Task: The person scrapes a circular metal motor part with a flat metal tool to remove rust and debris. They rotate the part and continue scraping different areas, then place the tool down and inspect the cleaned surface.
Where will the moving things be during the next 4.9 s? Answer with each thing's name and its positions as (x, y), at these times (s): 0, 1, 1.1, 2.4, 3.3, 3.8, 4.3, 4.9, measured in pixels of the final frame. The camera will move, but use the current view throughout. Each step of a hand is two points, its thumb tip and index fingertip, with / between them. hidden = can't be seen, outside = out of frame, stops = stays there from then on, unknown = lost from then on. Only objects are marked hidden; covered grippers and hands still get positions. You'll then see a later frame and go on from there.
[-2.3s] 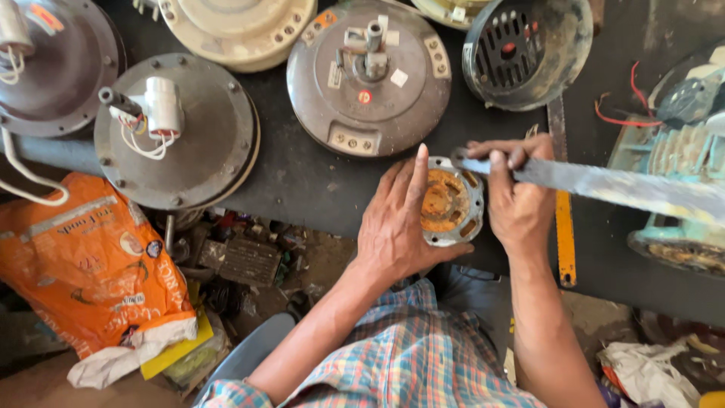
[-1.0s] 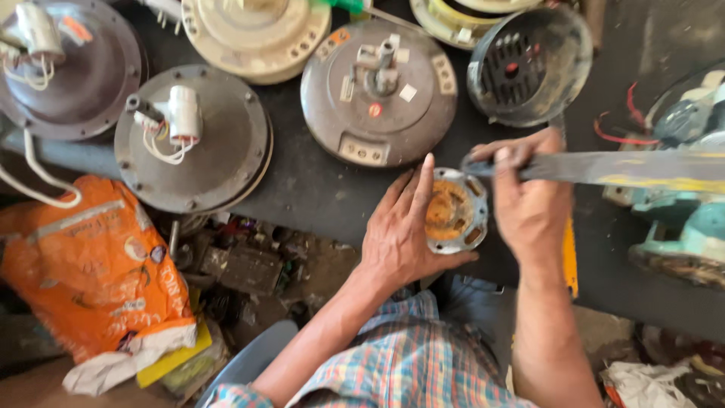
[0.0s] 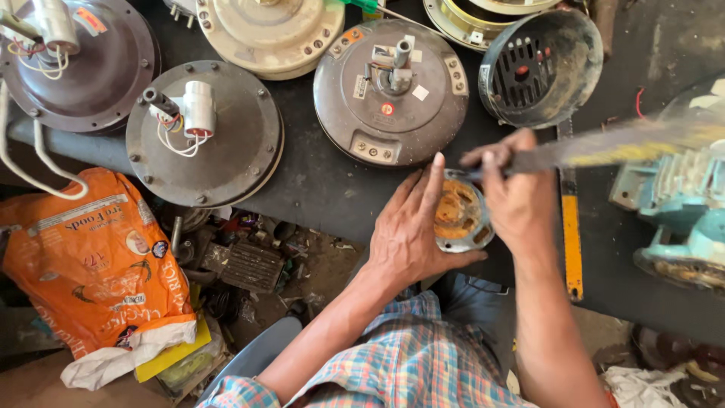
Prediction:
dark flat hacksaw blade: (595, 148) (573, 200) stops
left hand: (477, 261)/(432, 155) (429, 243)/(376, 169) (420, 229)/(372, 162) (422, 226)/(396, 154) (409, 204)/(404, 156) stops
right hand: (497, 143)/(510, 154) (495, 234)/(540, 188) (442, 263)/(503, 191) (466, 271)/(482, 169) (491, 254)/(492, 233) (509, 255)/(501, 245) (485, 238)/(497, 230) (502, 234)/(513, 233)

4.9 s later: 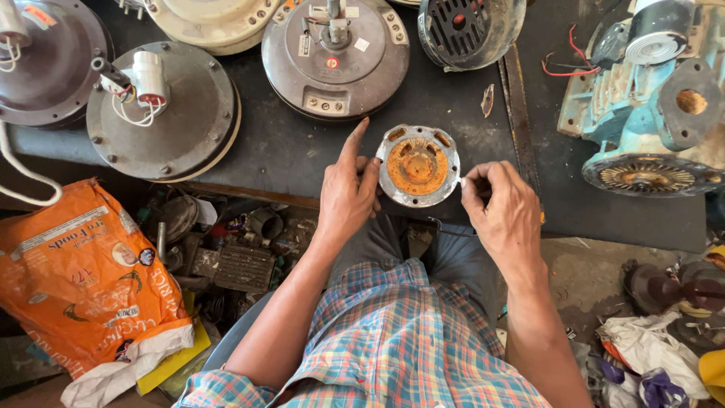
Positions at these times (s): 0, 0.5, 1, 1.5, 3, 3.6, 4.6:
round rusty metal motor part: (417, 165) (416, 166) (416, 168) (419, 165) (430, 169) stops
dark flat hacksaw blade: (520, 133) (520, 133) (520, 133) (514, 141) (591, 148) (596, 167) (599, 163)
left hand: (374, 162)/(364, 116) (375, 164)/(364, 116) (371, 182)/(346, 131) (425, 213)/(388, 103) (432, 145)/(420, 79) (433, 147)/(417, 79) (432, 147)/(413, 79)
right hand: (466, 182)/(476, 179) (489, 173)/(491, 160) (505, 194)/(511, 169) (517, 215)/(540, 169) (469, 185)/(487, 174) stops

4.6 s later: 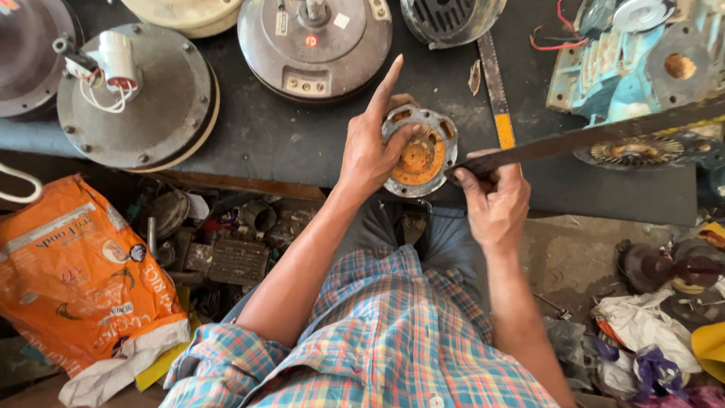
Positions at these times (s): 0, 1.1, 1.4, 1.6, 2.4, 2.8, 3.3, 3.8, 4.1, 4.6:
dark flat hacksaw blade: (589, 136) (608, 129) (614, 133) (610, 122) (609, 116) (612, 113) (595, 105) (596, 128) (594, 138) (584, 136)
left hand: (418, 128)/(395, 56) (416, 128)/(395, 53) (415, 125)/(392, 52) (415, 125)/(392, 53) (417, 126)/(393, 51) (416, 124)/(390, 55) (431, 146)/(406, 63) stops

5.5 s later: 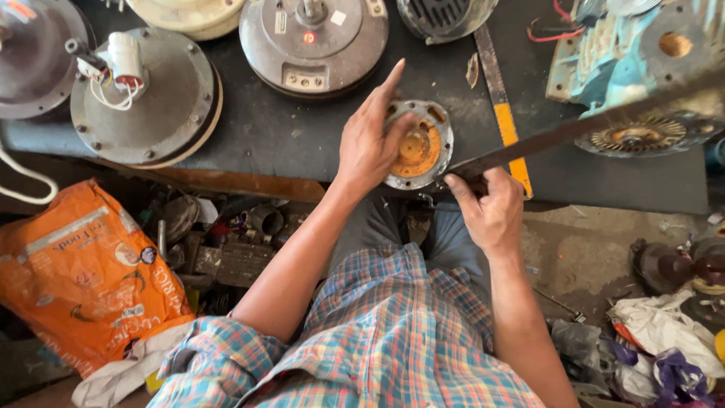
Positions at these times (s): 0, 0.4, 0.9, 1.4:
dark flat hacksaw blade: (578, 129) (609, 187) (572, 203) (559, 201)
left hand: (413, 119)/(397, 60) (393, 110)/(385, 61) (415, 134)/(390, 65) (415, 132)/(395, 64)
right hand: (449, 173)/(463, 167) (465, 183)/(472, 173) (450, 191)/(456, 180) (433, 187)/(442, 179)

